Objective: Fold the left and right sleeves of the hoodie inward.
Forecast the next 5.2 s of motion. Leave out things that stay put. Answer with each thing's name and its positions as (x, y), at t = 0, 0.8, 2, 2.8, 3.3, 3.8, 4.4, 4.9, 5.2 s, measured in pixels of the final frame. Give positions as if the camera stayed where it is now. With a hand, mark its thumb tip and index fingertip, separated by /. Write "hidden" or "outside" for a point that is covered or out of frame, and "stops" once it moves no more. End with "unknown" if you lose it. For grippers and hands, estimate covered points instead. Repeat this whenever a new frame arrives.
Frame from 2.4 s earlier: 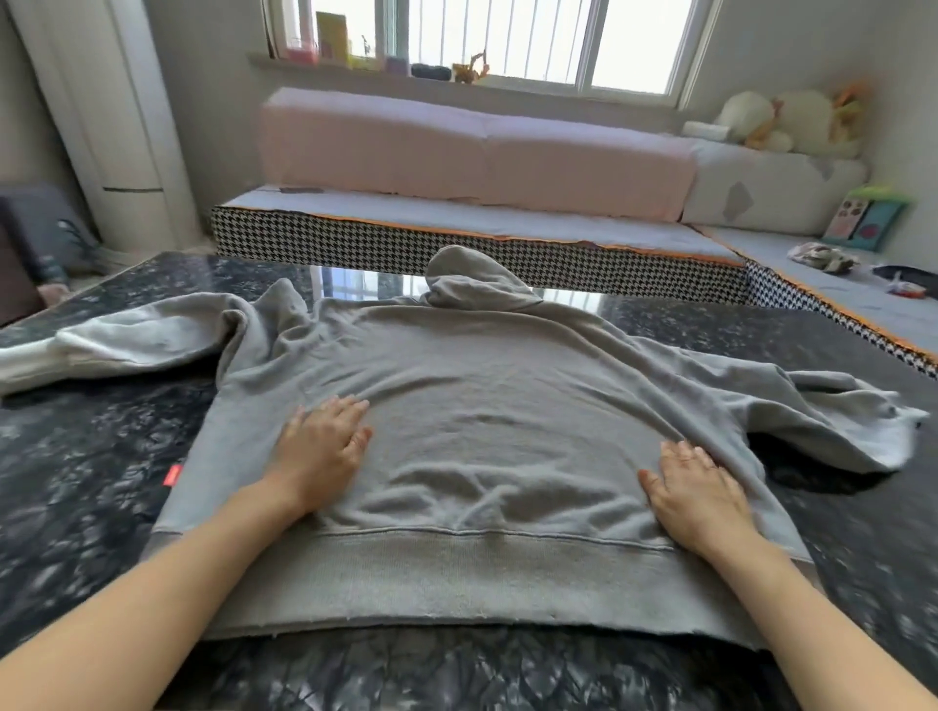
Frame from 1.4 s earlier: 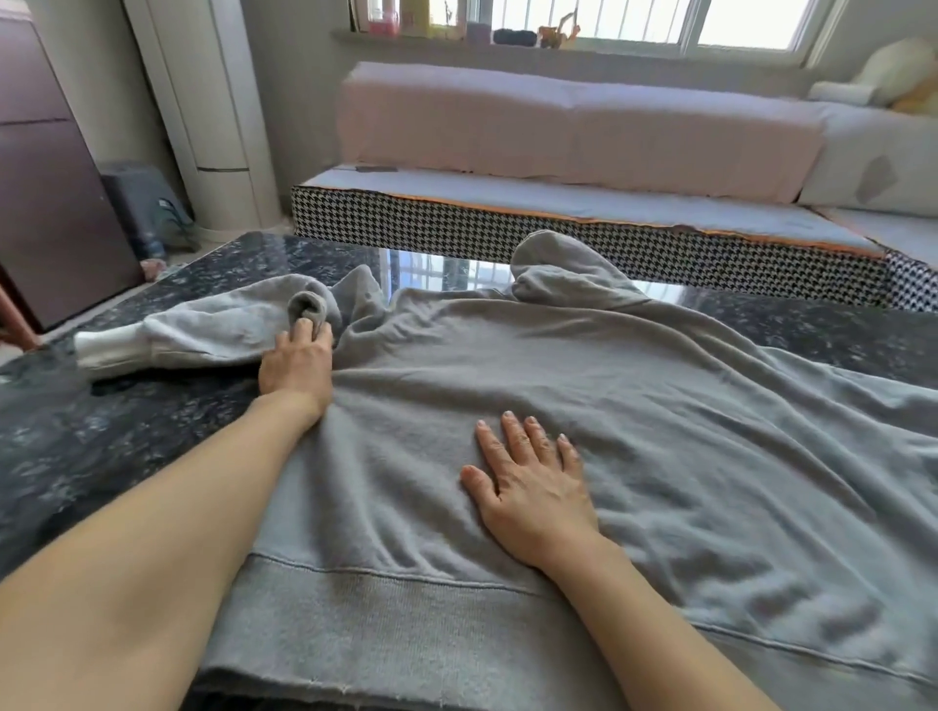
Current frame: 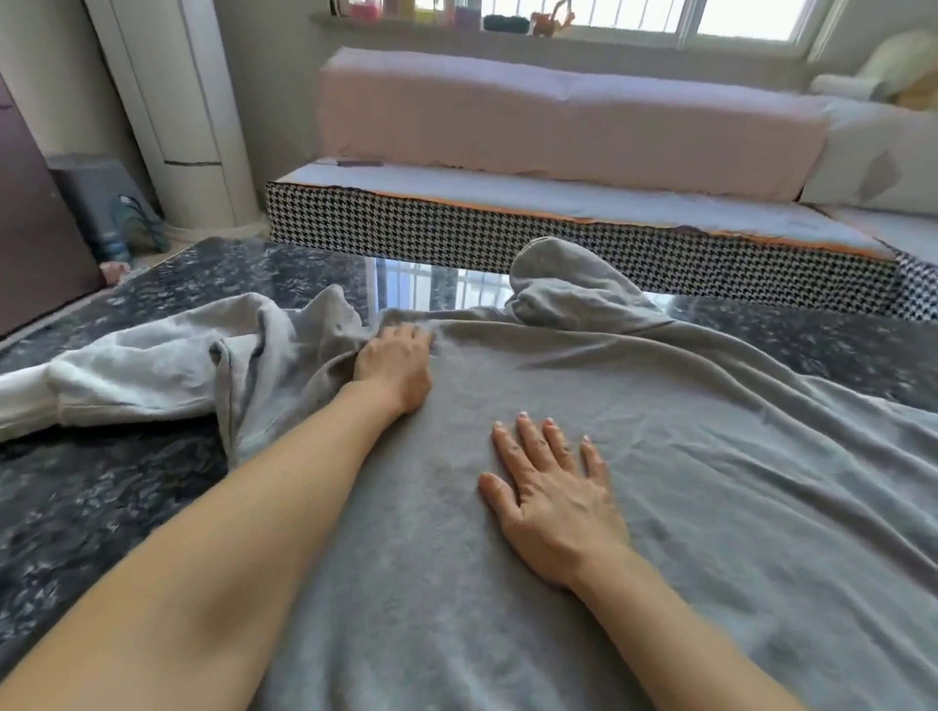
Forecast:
gray hoodie: (564, 476) (571, 482) (569, 481) (579, 469) (563, 471) (554, 456) (563, 447) (569, 450) (589, 450)
left hand: (421, 352)/(423, 340) (503, 309)/(509, 313) (482, 331)/(463, 301) (653, 379)/(628, 335) (655, 387)/(628, 344) (741, 382)/(726, 348) (754, 397)/(734, 358) (764, 389)/(765, 353) outside/(915, 490)
right hand: (483, 466)/(496, 411) (480, 482)/(493, 459) (489, 468)/(492, 407) (690, 334)/(688, 327) (697, 336)/(699, 313) (841, 400)/(846, 392) (778, 360)/(773, 342) (919, 427)/(928, 392) outside

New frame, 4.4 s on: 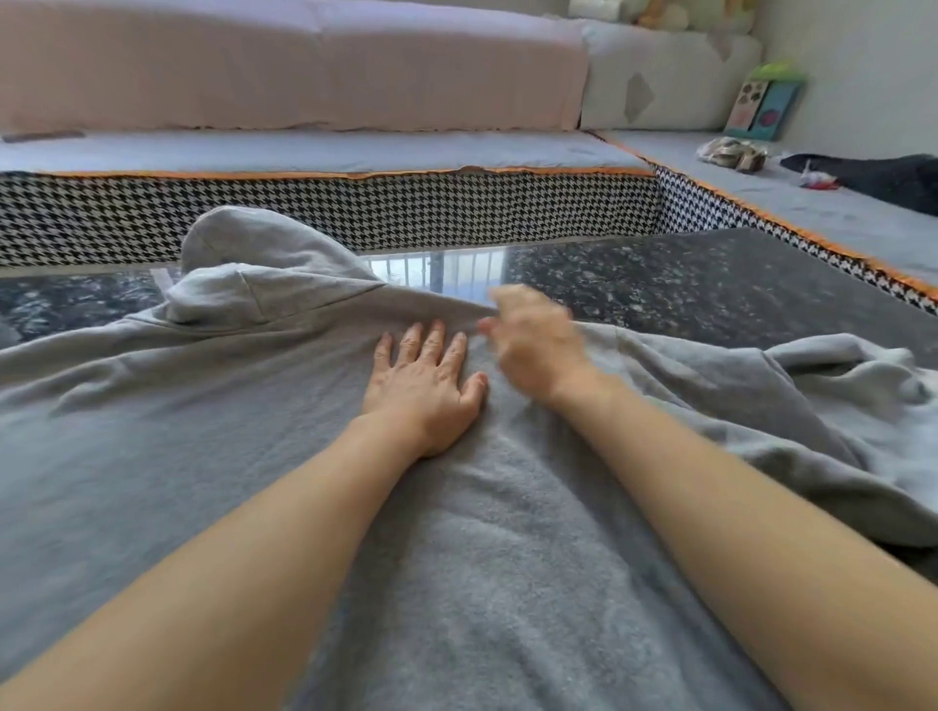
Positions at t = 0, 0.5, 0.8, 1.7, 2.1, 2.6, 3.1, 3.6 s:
gray hoodie: (293, 484) (297, 491) (289, 515) (266, 571) (240, 598) (167, 682) outside outside
left hand: (478, 368)/(461, 321) (471, 362)/(473, 314) (699, 595)/(609, 458) outside/(745, 653) outside outside/(506, 687) outside unknown
right hand: (498, 316)/(499, 293) (627, 365)/(636, 319) (741, 457)/(745, 458) (761, 577)/(775, 509) (879, 652)/(860, 594) outside outside/(728, 693) outside/(662, 707)

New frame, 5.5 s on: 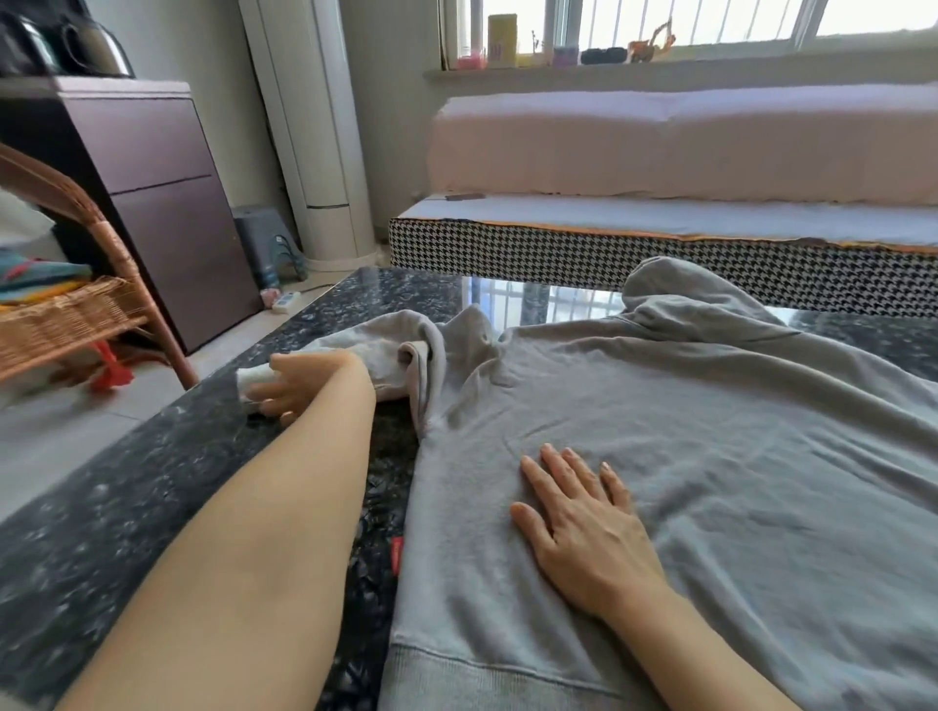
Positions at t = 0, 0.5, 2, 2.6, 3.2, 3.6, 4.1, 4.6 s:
gray hoodie: (682, 447) (695, 456) (774, 510) (715, 488) (694, 457) (695, 454) (705, 479) (720, 480)
left hand: (282, 364)/(250, 395) (328, 327)/(315, 312) (451, 436)/(468, 411) (518, 336)/(535, 330) (473, 301)/(482, 302) (482, 321)/(480, 307) (484, 364)/(474, 351) (551, 400)/(543, 372)
right hand: (524, 502)/(521, 439) (517, 493)/(523, 443) outside (866, 447)/(867, 438) (801, 357)/(818, 381) (794, 412)/(820, 430) (850, 374)/(876, 384) (867, 449)/(891, 426)

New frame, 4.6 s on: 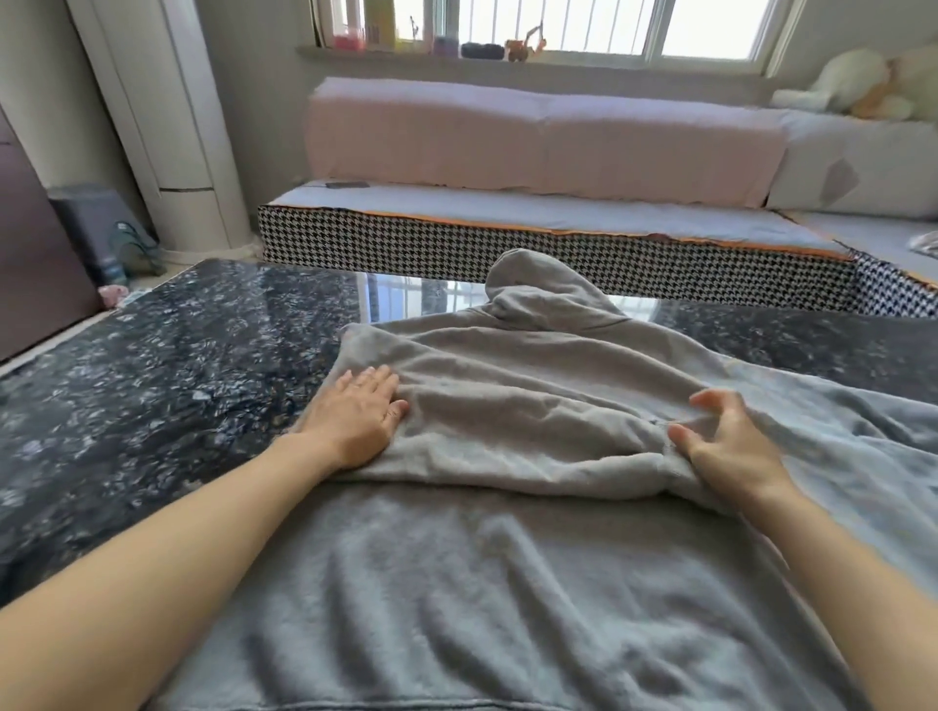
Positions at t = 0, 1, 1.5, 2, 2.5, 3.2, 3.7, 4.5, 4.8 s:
gray hoodie: (557, 462) (544, 467) (551, 458) (552, 454) (554, 462) (553, 462) (543, 450) (527, 477) (637, 500)
left hand: (401, 397)/(397, 368) (424, 428)/(426, 375) (479, 352)/(502, 336) (481, 354)/(501, 347) (661, 478)/(632, 413) (454, 395)/(446, 364) (368, 370)/(350, 342) (288, 418)/(298, 400) (555, 441)/(563, 390)
right hand: (670, 421)/(689, 398) (517, 483)/(519, 417) (476, 478)/(477, 474) (471, 488)/(481, 493) (629, 395)/(631, 403) (544, 437)/(557, 396) (542, 441)/(553, 396) (516, 489)/(519, 448) (744, 597)/(667, 474)

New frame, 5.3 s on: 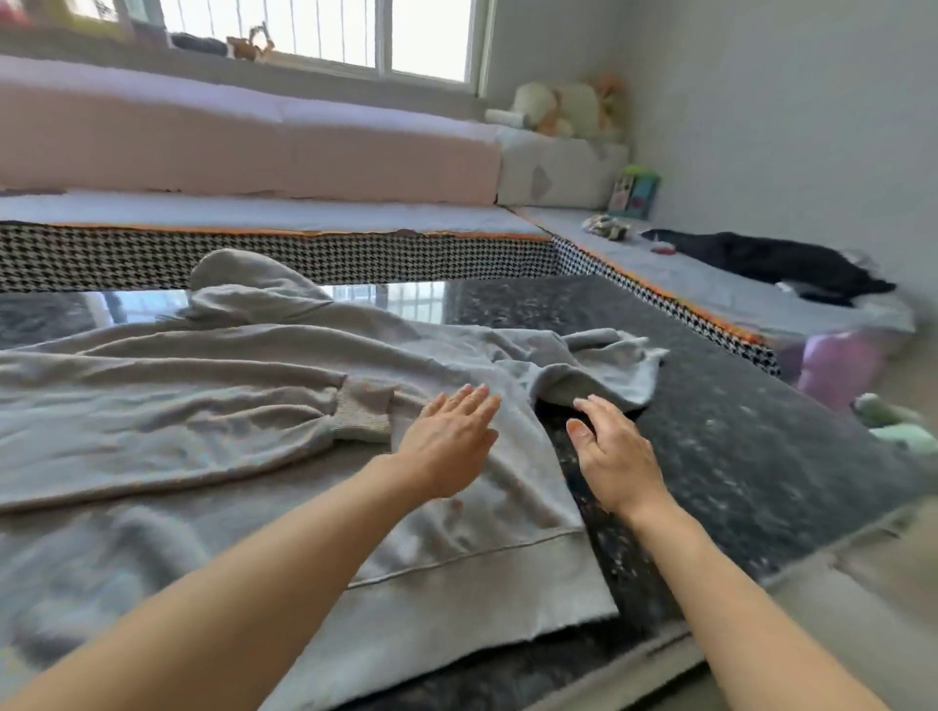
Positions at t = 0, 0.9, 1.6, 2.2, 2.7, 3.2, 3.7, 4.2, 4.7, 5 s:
gray hoodie: (278, 440) (314, 419) (304, 422) (287, 444) (293, 452) (282, 458) (269, 460) (298, 451) (329, 431) (343, 440)
left hand: (495, 423)/(499, 385) (539, 428)/(517, 396) (407, 336)/(353, 286) (297, 339)/(266, 365) (286, 327)/(272, 345) (284, 455)/(307, 421) (124, 442)/(151, 436) (424, 308)/(416, 316) (467, 305)/(458, 305) (475, 321)/(472, 324)
right hand: (570, 418)/(574, 396) (639, 344)/(645, 339) (481, 409)/(423, 377) (500, 432)/(496, 393) (497, 430)/(502, 397) (498, 433)/(499, 407) (483, 436)/(489, 393) (487, 408)/(477, 397) (531, 402)/(521, 378) (535, 424)/(524, 402)

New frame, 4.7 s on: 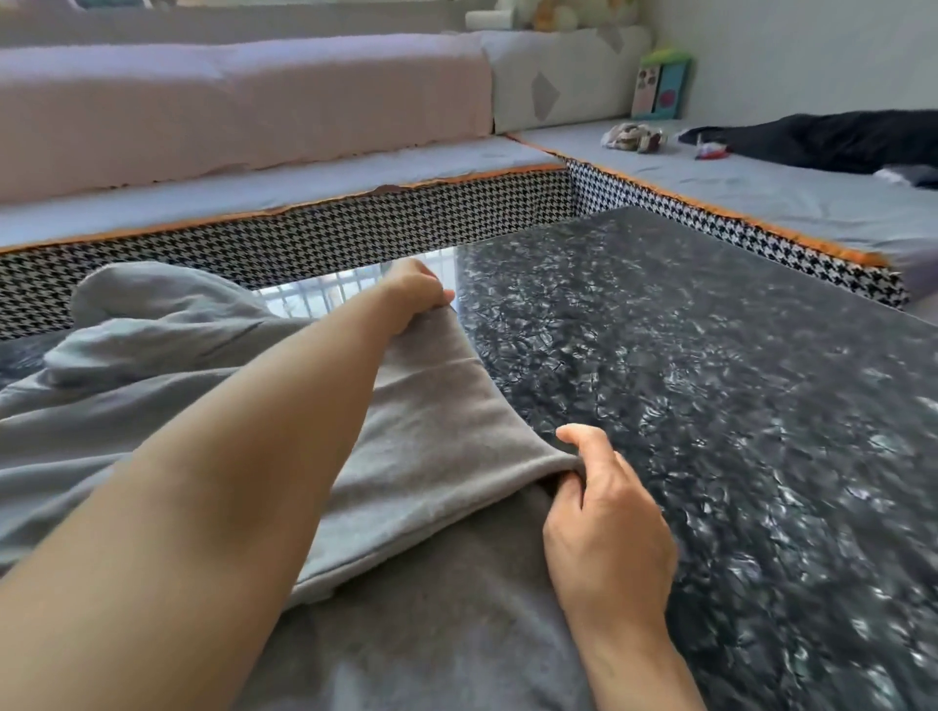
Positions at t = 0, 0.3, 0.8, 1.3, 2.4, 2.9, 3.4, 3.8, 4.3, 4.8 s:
gray hoodie: (264, 535) (288, 541) (277, 545) (290, 536) (228, 561) (220, 565) (199, 568) (203, 578) (208, 578) (186, 578)
left hand: (451, 294)/(440, 293) (468, 314)/(465, 316) (451, 325)/(452, 335) (442, 291)/(454, 289) (136, 450)/(91, 459) (48, 475)/(27, 505) (133, 528)/(162, 450) (137, 603)/(192, 474) (137, 606)/(194, 473) (103, 695)/(175, 549)
right hand: (568, 468)/(546, 424) (580, 498)/(556, 466) (540, 503)/(533, 472) (584, 481)/(569, 455) (565, 471)/(557, 431) (565, 473)/(541, 449) (557, 468)/(540, 455) (371, 443)/(380, 391) (405, 441)/(433, 392) (508, 635)/(538, 534)

